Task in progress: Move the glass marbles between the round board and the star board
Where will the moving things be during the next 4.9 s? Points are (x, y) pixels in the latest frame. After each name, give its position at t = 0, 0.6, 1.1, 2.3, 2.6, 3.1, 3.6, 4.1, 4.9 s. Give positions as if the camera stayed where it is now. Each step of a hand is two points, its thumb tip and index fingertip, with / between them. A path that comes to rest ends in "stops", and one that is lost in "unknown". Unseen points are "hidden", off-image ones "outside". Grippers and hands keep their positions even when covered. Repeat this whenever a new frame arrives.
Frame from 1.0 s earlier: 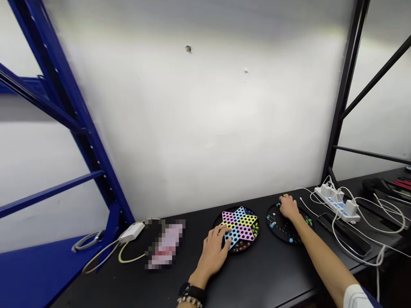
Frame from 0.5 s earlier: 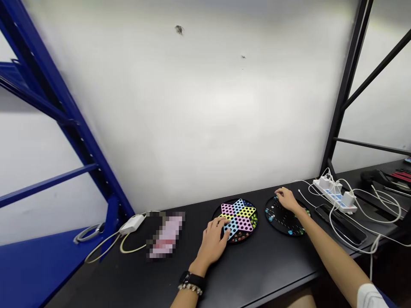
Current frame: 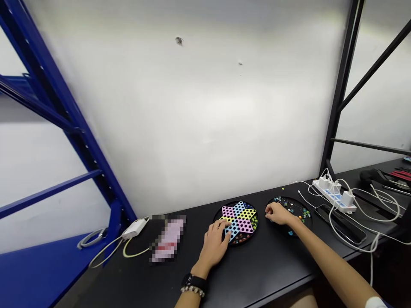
handful of light blue marbles: hidden hidden hidden (294, 216) hidden hidden hidden (301, 196) (279, 197)
right hand: (268, 214)/(266, 215) (268, 219)/(268, 219) (267, 219)/(270, 221) (294, 199)/(289, 206) (298, 199)/(298, 206) (290, 207)/(291, 209) (303, 204)/(305, 208) (298, 188)/(295, 194) (271, 192)/(271, 197)

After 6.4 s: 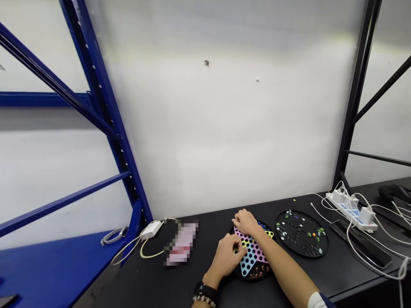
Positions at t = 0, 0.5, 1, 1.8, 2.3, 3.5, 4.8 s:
left hand: (244, 247)/(239, 254) (244, 246)/(239, 252) (245, 245)/(239, 251) (245, 244)/(239, 251) (246, 244)/(240, 252) (245, 244)/(239, 252) (222, 229)/(226, 236)
right hand: (234, 219)/(238, 225) (240, 236)/(237, 225) (285, 235)/(281, 234) (319, 232)/(318, 229) (323, 222)/(325, 224) (294, 200)/(295, 209) (223, 212)/(231, 224)

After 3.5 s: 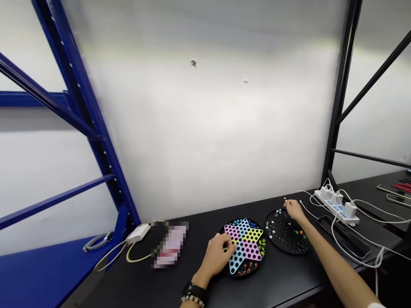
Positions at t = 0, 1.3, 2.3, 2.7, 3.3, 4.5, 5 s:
left hand: (234, 244)/(228, 252) (210, 231)/(215, 238) (212, 231)/(217, 238) (198, 237)/(203, 226) (201, 279)/(197, 276) (220, 240)/(223, 234) (219, 240)/(222, 236)
right hand: (283, 199)/(285, 207) (213, 213)/(221, 225) (211, 241)/(211, 237) (223, 220)/(218, 224) (265, 218)/(262, 224) (300, 233)/(296, 233) (300, 235)/(297, 236)

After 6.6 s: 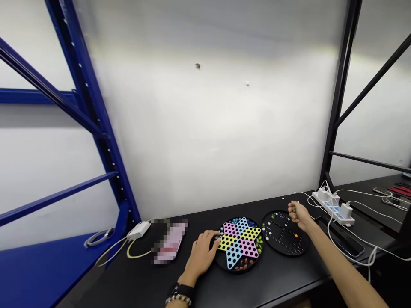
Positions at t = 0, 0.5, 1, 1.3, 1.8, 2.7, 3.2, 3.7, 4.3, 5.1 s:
round black board with printed game face: (286, 233) (286, 233) (286, 233) (286, 233) (286, 233) (286, 233) (286, 233) (286, 233) (286, 234) (248, 241)
handful of green marbles: (295, 211) (285, 213) (274, 216) (267, 217) (252, 230) (220, 259) stops
orange marble: (296, 235) (296, 235) (296, 235) (296, 235) (296, 235) (274, 235) (260, 235) hidden hidden hidden
left hand: (218, 239)/(220, 236) (217, 239)/(220, 237) (217, 239)/(220, 237) (214, 235)/(218, 235) (206, 230)/(210, 232) (210, 230)/(214, 231) (210, 231)/(214, 233) (210, 232)/(214, 234) (212, 255)/(221, 239) (211, 233)/(218, 235)
right hand: (293, 202)/(291, 208) (268, 214)/(269, 217) (261, 225)/(263, 226) (264, 201)/(263, 212) (213, 250)/(210, 245) (298, 233)/(297, 235) (264, 234)/(261, 237) (214, 254)/(211, 257) (281, 246)/(277, 235) (271, 207)/(269, 210)

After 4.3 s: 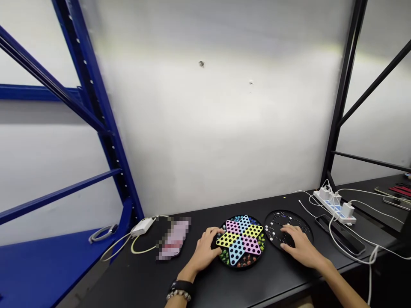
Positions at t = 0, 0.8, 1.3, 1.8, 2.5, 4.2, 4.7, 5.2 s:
round black board with printed game face: (289, 231) (252, 237) (240, 241) (240, 242) (241, 242) (278, 203) (288, 226) (289, 226)
left hand: (216, 251)/(224, 235) (214, 230)/(221, 231) (224, 242)/(223, 229) (230, 248)/(226, 227) (230, 247)/(224, 228) unknown
right hand: (283, 244)/(280, 232) (275, 204)/(272, 208) (258, 220)/(253, 219) (247, 236)/(249, 218) (247, 235)/(250, 218) (290, 196)/(294, 190) (272, 229)/(268, 228) (249, 223)/(250, 217)

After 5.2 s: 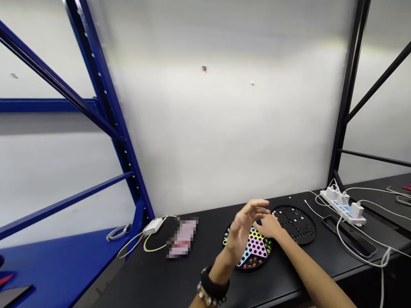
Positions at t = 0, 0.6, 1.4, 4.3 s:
left hand: (239, 219)/(251, 214) (224, 220)/(229, 224) (224, 222)/(229, 228) (266, 224)/(266, 225)
right hand: (254, 222)/(255, 217) (255, 220)/(257, 225) (264, 213)/(264, 224) (264, 214)/(259, 223)

